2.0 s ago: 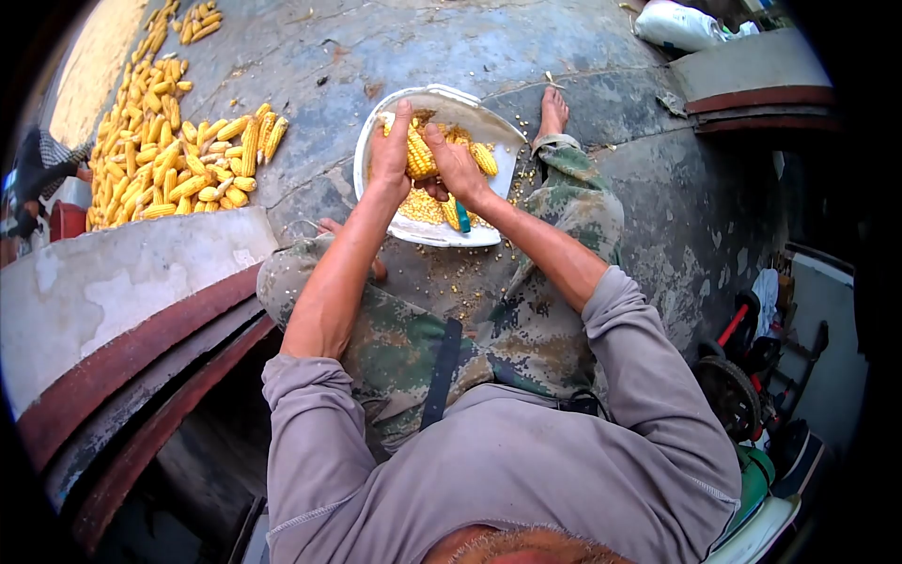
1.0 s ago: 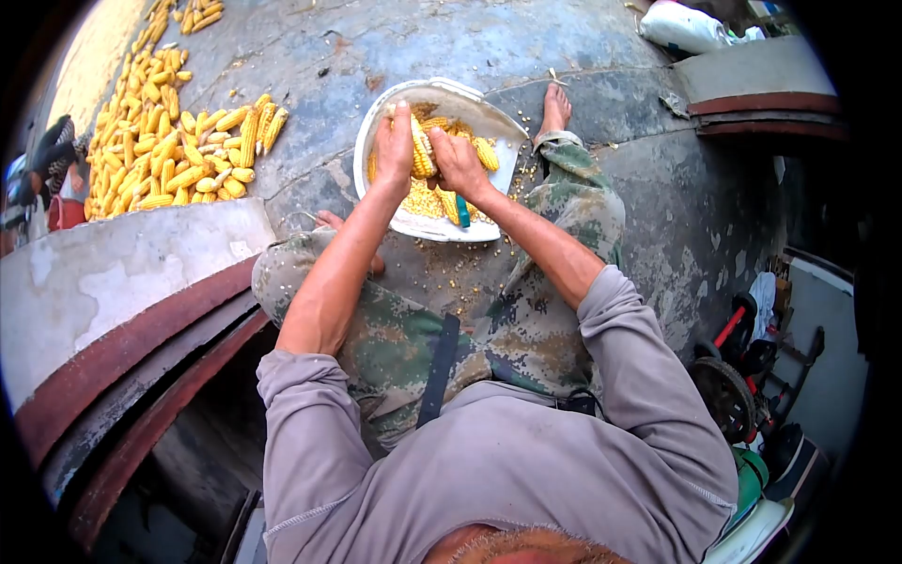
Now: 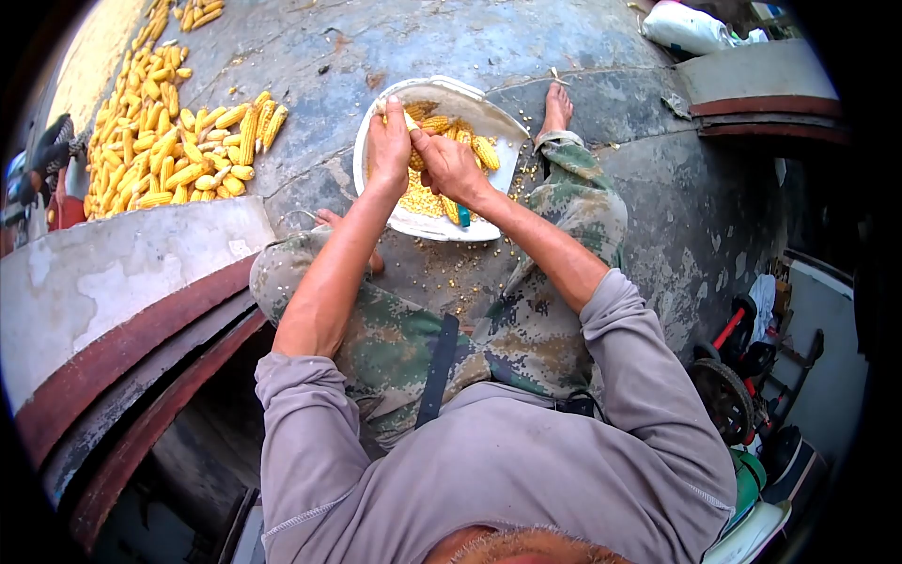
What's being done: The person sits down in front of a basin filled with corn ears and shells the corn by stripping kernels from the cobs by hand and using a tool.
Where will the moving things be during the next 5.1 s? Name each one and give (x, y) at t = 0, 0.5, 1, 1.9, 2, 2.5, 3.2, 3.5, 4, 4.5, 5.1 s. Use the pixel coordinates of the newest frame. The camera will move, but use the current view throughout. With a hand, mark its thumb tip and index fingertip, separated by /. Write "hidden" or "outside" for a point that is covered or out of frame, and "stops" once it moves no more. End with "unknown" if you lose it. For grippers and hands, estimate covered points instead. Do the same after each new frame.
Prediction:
partly shelled yellow corn cob: (409, 133) (416, 145) (425, 147) (416, 145) (415, 146) (418, 151) (413, 155) (418, 158) (418, 150) (407, 155) (402, 138)
left hand: (390, 100)/(404, 115) (393, 103)/(401, 115) (404, 103)/(410, 115) (397, 102)/(403, 111) (396, 102)/(400, 112) (407, 100)/(395, 113) (407, 104)/(403, 111) (390, 102)/(408, 117) (394, 106)/(424, 123) (405, 119)/(401, 123) (383, 103)/(403, 116)
right hand: (418, 130)/(421, 165) (433, 124)/(422, 163) (439, 124)/(435, 160) (426, 128)/(424, 158) (428, 126)/(424, 161) (433, 127)/(421, 160) (423, 147)/(422, 151) (420, 132)/(419, 158) (430, 134)/(430, 152) (427, 134)/(424, 132) (435, 120)/(426, 150)

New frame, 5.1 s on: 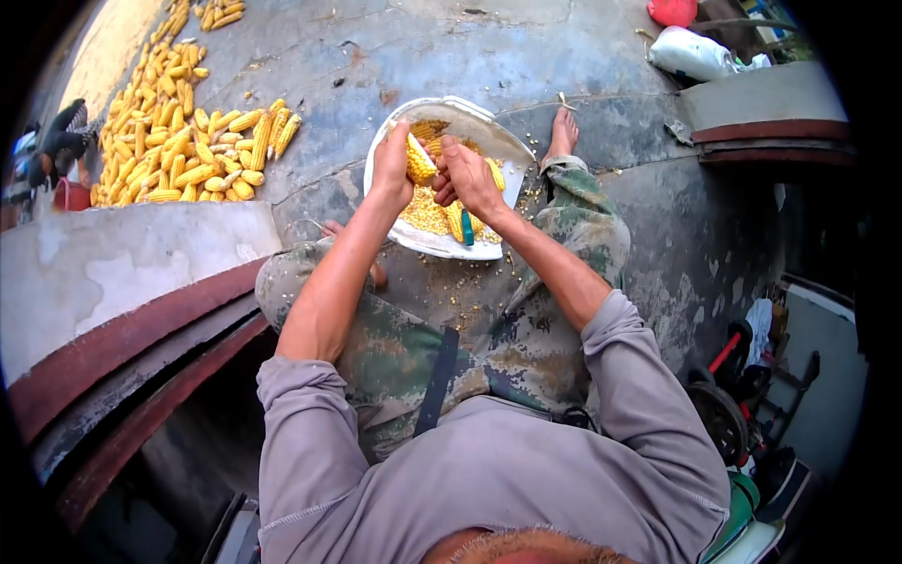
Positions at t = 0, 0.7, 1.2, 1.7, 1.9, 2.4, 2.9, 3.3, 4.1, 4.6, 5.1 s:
partly shelled yellow corn cob: (416, 155) (417, 160) (429, 168) (427, 172) (428, 174) (434, 175) (438, 172) (442, 180) (431, 165) (432, 161) (427, 179)
left hand: (400, 120)/(417, 134) (415, 119)/(414, 129) (416, 119)/(417, 130) (407, 121)/(411, 134) (409, 127)/(406, 136) (419, 127)/(416, 136) (421, 127)/(426, 137) (434, 133)/(440, 145) (421, 134)/(445, 141) (450, 147)/(437, 139) (422, 132)/(434, 146)
right hand: (450, 139)/(438, 168) (444, 149)/(430, 182) (445, 148)/(439, 179) (433, 151)/(433, 185) (435, 157)/(435, 190) (440, 145)/(438, 186) (453, 144)/(447, 173) (449, 140)/(448, 167) (458, 138)/(439, 151) (460, 135)/(436, 152) (465, 134)/(441, 152)

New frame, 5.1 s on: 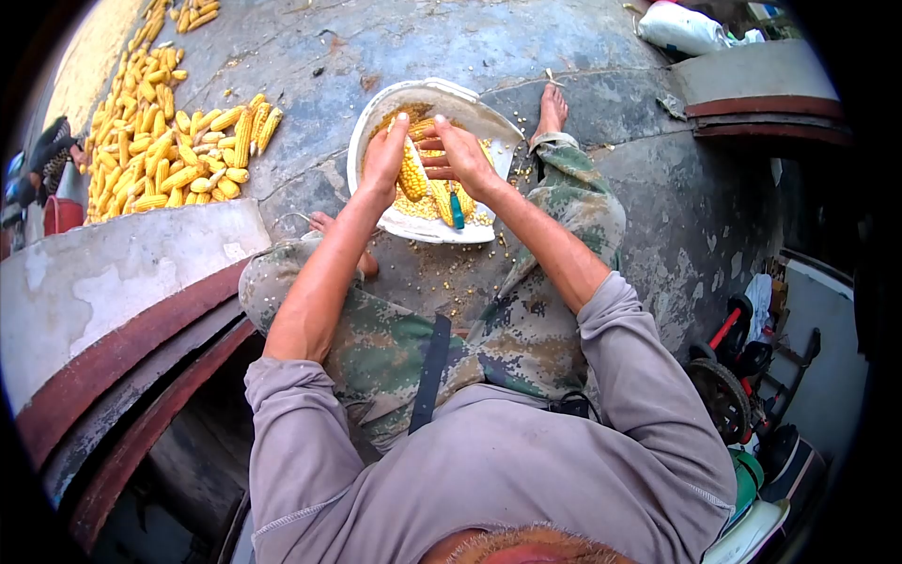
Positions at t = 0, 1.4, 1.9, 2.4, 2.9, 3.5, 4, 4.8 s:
partly shelled yellow corn cob: (409, 165) (408, 169) (407, 164) (408, 163) (408, 166) (405, 166) (408, 166) (390, 158)
left hand: (401, 116)/(415, 130) (385, 113)/(399, 124) (385, 112)/(405, 127) (383, 116)/(402, 129) (382, 123)/(392, 137) (381, 125)/(388, 134) (385, 124)/(388, 132) (379, 116)/(370, 121)
right hand: (445, 116)/(422, 136) (413, 141)/(409, 186) (422, 133)/(407, 175) (423, 137)/(405, 171) (420, 145)/(410, 177) (409, 147)/(415, 181) (421, 137)/(417, 182) (421, 140)/(409, 148)

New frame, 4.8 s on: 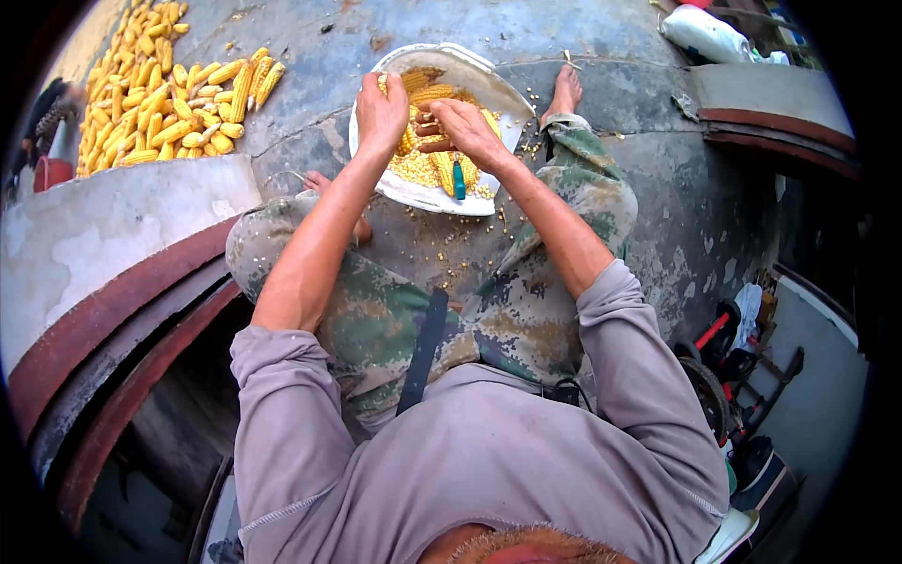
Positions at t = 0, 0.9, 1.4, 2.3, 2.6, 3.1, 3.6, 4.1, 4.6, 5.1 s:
partly shelled yellow corn cob: (399, 118) (422, 121) (429, 130) (431, 132) (431, 137) (416, 124) (430, 110) (434, 124) stops
left hand: (393, 74)/(381, 79) (410, 73)/(414, 83) (414, 76)/(426, 95) (416, 82)/(432, 99) (418, 85)/(433, 100) (393, 76)/(407, 90) (401, 74)/(420, 85) (418, 77)/(417, 93) (408, 81)/(415, 91) (405, 83)/(417, 99)
right hand: (435, 102)/(420, 110) (435, 94)/(427, 131) (440, 101)/(432, 110) (443, 96)/(433, 119) (438, 99)/(434, 118) (432, 103)/(427, 102) (446, 95)/(421, 114) (443, 98)/(430, 124) (448, 97)/(433, 120) (444, 101)/(436, 118)

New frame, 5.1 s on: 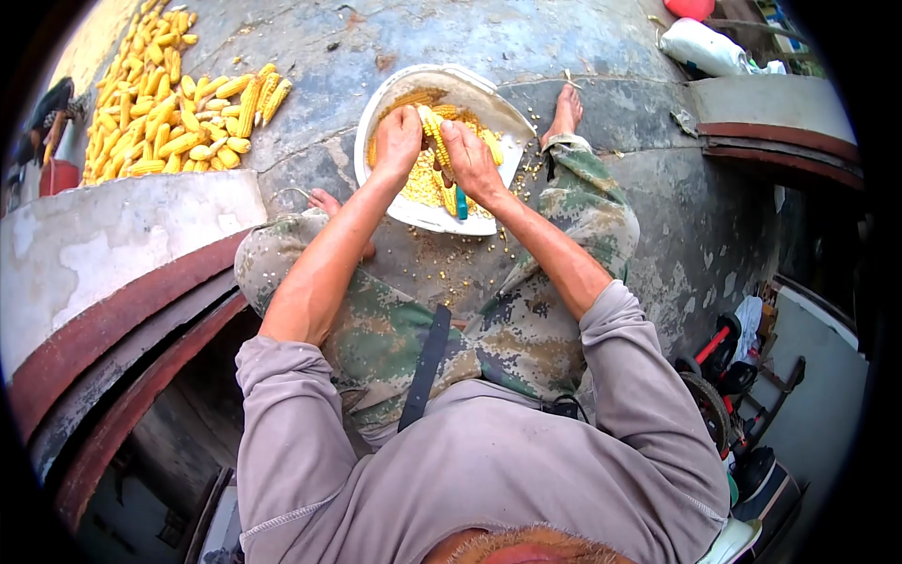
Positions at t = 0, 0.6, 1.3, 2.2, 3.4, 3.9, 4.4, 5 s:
partly shelled yellow corn cob: (437, 141) (442, 142) (438, 140) (451, 138) (451, 149) (444, 150) (438, 148) (457, 135)
left hand: (410, 105)/(422, 121) (421, 106)/(417, 121) (412, 106)/(422, 124) (447, 123)/(436, 138) (446, 137)/(438, 148) (436, 116)/(428, 135) (422, 104)/(426, 133) (430, 122)/(426, 125)
right hand: (448, 125)/(440, 140) (452, 122)/(435, 149) (449, 121)/(438, 141) (465, 114)/(454, 139) (460, 127)/(451, 139) (448, 127)/(440, 137) (443, 129)/(441, 141) (472, 112)/(454, 133)

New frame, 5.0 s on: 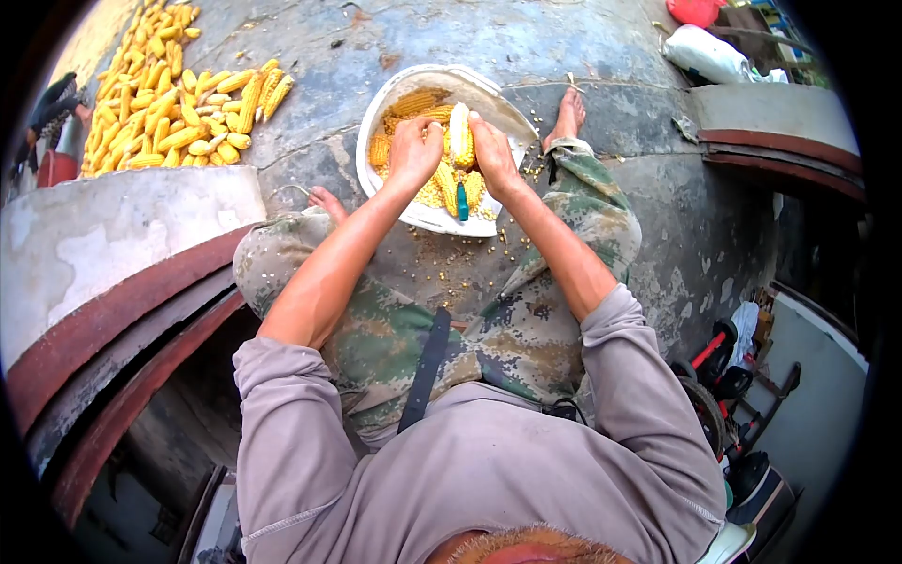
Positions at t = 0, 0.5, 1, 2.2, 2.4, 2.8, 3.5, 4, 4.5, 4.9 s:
partly shelled yellow corn cob: (461, 135) (462, 140) (473, 131) (468, 138) (465, 137) (456, 138) (453, 145) (447, 148) (442, 148) (439, 144)
left hand: (434, 122)/(430, 125) (455, 132)/(444, 140) (467, 129)/(462, 138) (470, 145)/(461, 146) (460, 138)/(453, 145) (458, 132)/(442, 143) (444, 140)/(440, 145) (440, 127)/(435, 146) (432, 116)/(431, 136) (421, 112)/(433, 137)
right hand: (477, 113)/(458, 133) (476, 116)/(458, 139) (488, 108)/(466, 129) (484, 116)/(464, 134) (481, 113)/(462, 132) (468, 118)/(459, 122) (467, 121)/(455, 130) (460, 124)/(451, 124) (450, 130)/(442, 122) (449, 131)/(442, 120)

